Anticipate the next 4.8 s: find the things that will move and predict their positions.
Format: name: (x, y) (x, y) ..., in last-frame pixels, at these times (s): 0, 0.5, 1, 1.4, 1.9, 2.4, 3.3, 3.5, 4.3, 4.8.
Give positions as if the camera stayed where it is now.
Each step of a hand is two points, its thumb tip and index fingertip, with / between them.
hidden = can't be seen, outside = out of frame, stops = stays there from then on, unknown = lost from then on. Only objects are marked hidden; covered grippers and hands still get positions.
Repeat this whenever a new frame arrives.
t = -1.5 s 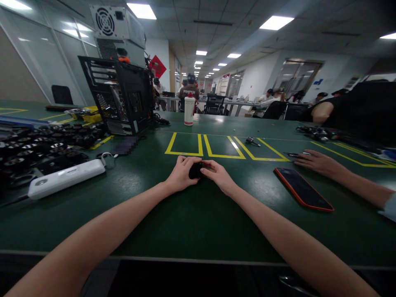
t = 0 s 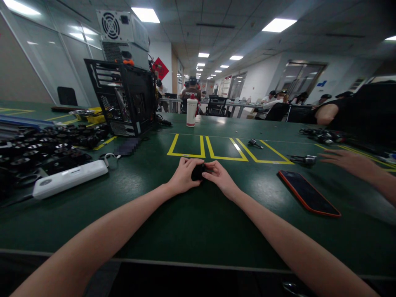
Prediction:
small round black plastic part: (198, 172) (198, 172) (198, 172) (198, 172) (197, 173) (198, 172) (202, 168) (203, 166) (189, 188) (117, 249)
left hand: (200, 180)/(204, 162) (200, 180)/(205, 163) (200, 180)/(204, 163) (199, 180)/(204, 163) (200, 180)/(204, 162) (200, 180)/(204, 162) (202, 174)/(201, 159) (203, 171)/(201, 156) (190, 200)/(193, 177) (115, 264)/(135, 223)
right hand: (205, 175)/(206, 167) (204, 178)/(206, 167) (204, 177)/(205, 166) (206, 171)/(206, 166) (205, 173)/(205, 167) (203, 179)/(206, 168) (205, 179)/(208, 164) (208, 174)/(209, 163) (200, 202)/(193, 179) (135, 259)/(136, 219)

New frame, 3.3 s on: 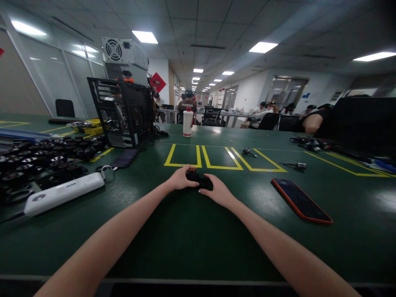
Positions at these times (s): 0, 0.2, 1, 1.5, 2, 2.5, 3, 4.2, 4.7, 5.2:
small round black plastic part: (198, 178) (199, 176) (186, 199) (114, 265) (85, 275) (155, 210) (188, 180) (192, 177) (193, 179) (192, 180)
left hand: (198, 184)/(197, 169) (200, 181)/(197, 167) (187, 211)/(189, 187) (111, 282)/(132, 237) (85, 285)/(110, 262) unknown
right hand: (201, 189)/(204, 174) (205, 184)/(205, 173) (197, 213)/(190, 190) (131, 275)/(133, 233) (108, 296)/(112, 250) (237, 234)/(236, 220) (194, 181)/(193, 175) (199, 178)/(198, 168) (198, 180)/(197, 172) (198, 180)/(197, 175)

